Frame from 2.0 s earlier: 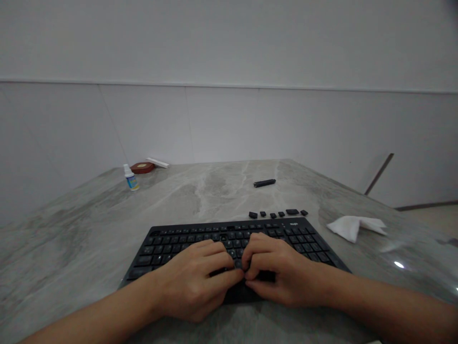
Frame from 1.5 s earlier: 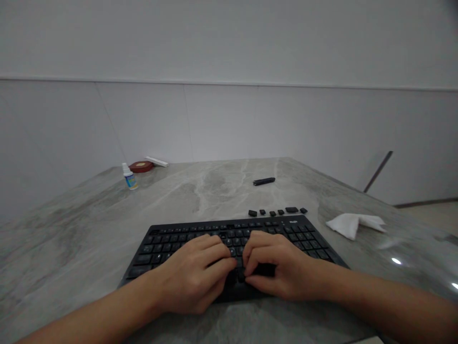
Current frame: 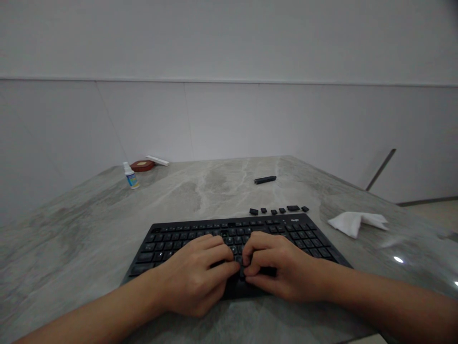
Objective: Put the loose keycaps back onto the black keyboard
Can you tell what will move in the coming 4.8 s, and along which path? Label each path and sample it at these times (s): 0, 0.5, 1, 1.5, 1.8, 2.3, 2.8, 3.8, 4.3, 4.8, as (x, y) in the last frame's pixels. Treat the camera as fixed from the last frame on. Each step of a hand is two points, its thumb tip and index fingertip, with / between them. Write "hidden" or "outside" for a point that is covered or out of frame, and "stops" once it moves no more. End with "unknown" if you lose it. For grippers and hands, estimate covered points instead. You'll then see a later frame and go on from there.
medium black keycap: (254, 211) (254, 211) (254, 211) (254, 211) (253, 211) (256, 202) (268, 271) (265, 272) stops
left hand: (227, 271)/(241, 273) (226, 279)/(245, 280) (232, 276)/(243, 281) (233, 275)/(256, 273) (233, 276)/(255, 273) (232, 276)/(256, 272) (239, 279)/(258, 278) (236, 283)/(263, 276) (235, 282)/(261, 274) (238, 281)/(265, 278)
right hand: (250, 279)/(251, 284) (254, 281)/(252, 286) (256, 273)/(253, 271) (257, 203)/(256, 204) (255, 211)/(253, 210) (258, 206)/(254, 206) (266, 276)/(262, 269) (266, 284)/(264, 274) (266, 278)/(269, 275) (266, 286)/(279, 286)

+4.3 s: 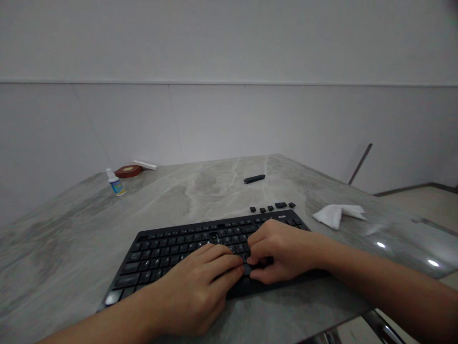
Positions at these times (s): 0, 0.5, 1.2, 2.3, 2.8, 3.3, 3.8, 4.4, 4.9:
black keyboard: (221, 254) (221, 254) (221, 254) (220, 254) (211, 257) stops
small black keycap: (253, 209) (253, 209) (253, 209) (253, 209) (253, 209) (254, 209) (255, 209) (247, 224) (246, 273)
left hand: (223, 284)/(248, 274) (226, 282)/(252, 277) (228, 294)/(252, 272) (237, 290)/(247, 288) (220, 294)/(239, 259) (222, 294)/(238, 262) (221, 294)/(238, 263) (222, 293)/(239, 262) (227, 295)/(244, 274)
right hand: (254, 276)/(257, 273) (254, 285)/(267, 283) (257, 267)/(265, 267) (286, 232)/(309, 232) (258, 207)/(257, 206) (253, 207)/(251, 208) (256, 210)/(253, 209) (247, 228)/(252, 225) (249, 285)/(261, 282)

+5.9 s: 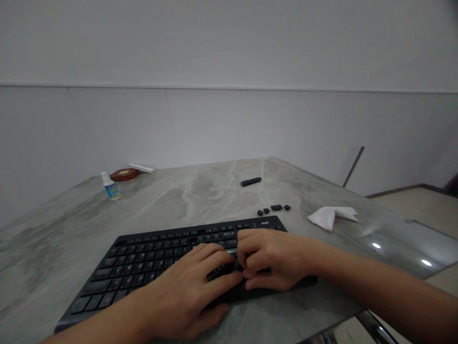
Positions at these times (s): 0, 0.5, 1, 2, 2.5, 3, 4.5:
small black keycap: (260, 213) (260, 213) (260, 213) (256, 213) (255, 212) (264, 204) (252, 274)
right hand: (245, 292)/(256, 284) (246, 287)/(262, 284) (260, 207)/(259, 209) (255, 216)/(253, 216) (253, 213)/(255, 214) (266, 203)/(268, 209) (257, 282)/(263, 280)

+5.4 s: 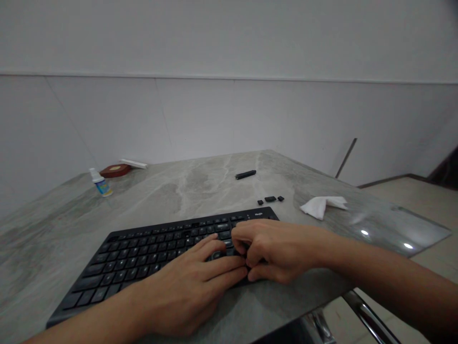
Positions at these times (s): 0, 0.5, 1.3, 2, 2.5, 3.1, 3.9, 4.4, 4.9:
black keyboard: (201, 256) (201, 256) (177, 231) stops
small black keycap: (248, 269) (246, 258) hidden hidden hidden hidden hidden hidden hidden
small black keycap: (260, 203) (260, 203) (244, 180) (227, 215) (228, 219) (229, 217) (231, 220) (230, 220) hidden
left hand: (215, 289)/(254, 278) (214, 279)/(243, 264) (200, 227)/(189, 204) (216, 217)/(212, 199) (216, 217)/(223, 213) (220, 221)/(228, 221) (219, 222)/(235, 221) (225, 225)/(227, 225) (224, 228)/(229, 226)
right hand: (251, 283)/(258, 278) (260, 200)/(257, 201) (242, 184)/(241, 180) (235, 216)/(227, 215) (232, 222)/(232, 222) (235, 220)/(236, 225) (235, 223)/(236, 229) (232, 222)/(238, 229) (235, 226)/(239, 231)

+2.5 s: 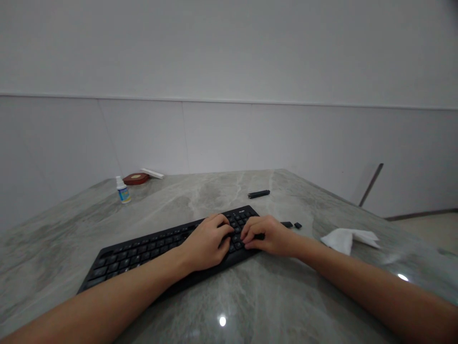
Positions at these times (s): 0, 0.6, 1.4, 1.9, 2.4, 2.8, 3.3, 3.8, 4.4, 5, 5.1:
wide black keycap: (286, 225) (286, 225) (286, 225) (286, 225) (286, 225) (286, 225) (276, 216) (258, 236) stops
left hand: (229, 238)/(236, 234) (233, 243)/(241, 245) (231, 244)/(249, 245) (237, 248)/(240, 248) (236, 252)/(242, 250) (229, 246)/(251, 245) (229, 245)/(250, 245) (229, 246)/(250, 245) (230, 246)/(250, 245) (230, 246)/(251, 244) (230, 246)/(253, 242)
right hand: (245, 246)/(245, 247) (249, 244)/(250, 250) (249, 248)/(250, 255) (246, 246)/(251, 255) (248, 251)/(252, 258) (283, 212)/(280, 215) (275, 223)/(271, 221) (256, 241)/(253, 240) (256, 239)/(254, 243) (261, 237)/(261, 244) (262, 239)/(262, 246)

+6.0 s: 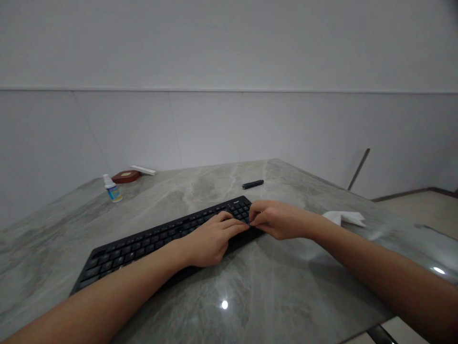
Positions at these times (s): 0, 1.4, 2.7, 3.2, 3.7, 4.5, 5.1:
black keyboard: (184, 242) (184, 242) (184, 242) (184, 242) (189, 246) (191, 257) (198, 253)
wide black keycap: (251, 226) (251, 228) hidden hidden hidden (266, 248) (266, 248)
small black keycap: hidden hidden (288, 206) (263, 209) (257, 230) (272, 195) (281, 205)
left hand: (225, 241)/(253, 231) (225, 240)/(252, 233) (230, 232)/(236, 220) (230, 230)/(230, 213) (234, 236)/(226, 210) (149, 283)/(171, 228) (158, 289)/(178, 232)
right hand: (256, 226)/(253, 233) (253, 227)/(254, 233) (290, 214)/(287, 215) (264, 213)/(260, 212) (265, 235)/(255, 240) (272, 201)/(270, 203) (278, 212)/(280, 215)

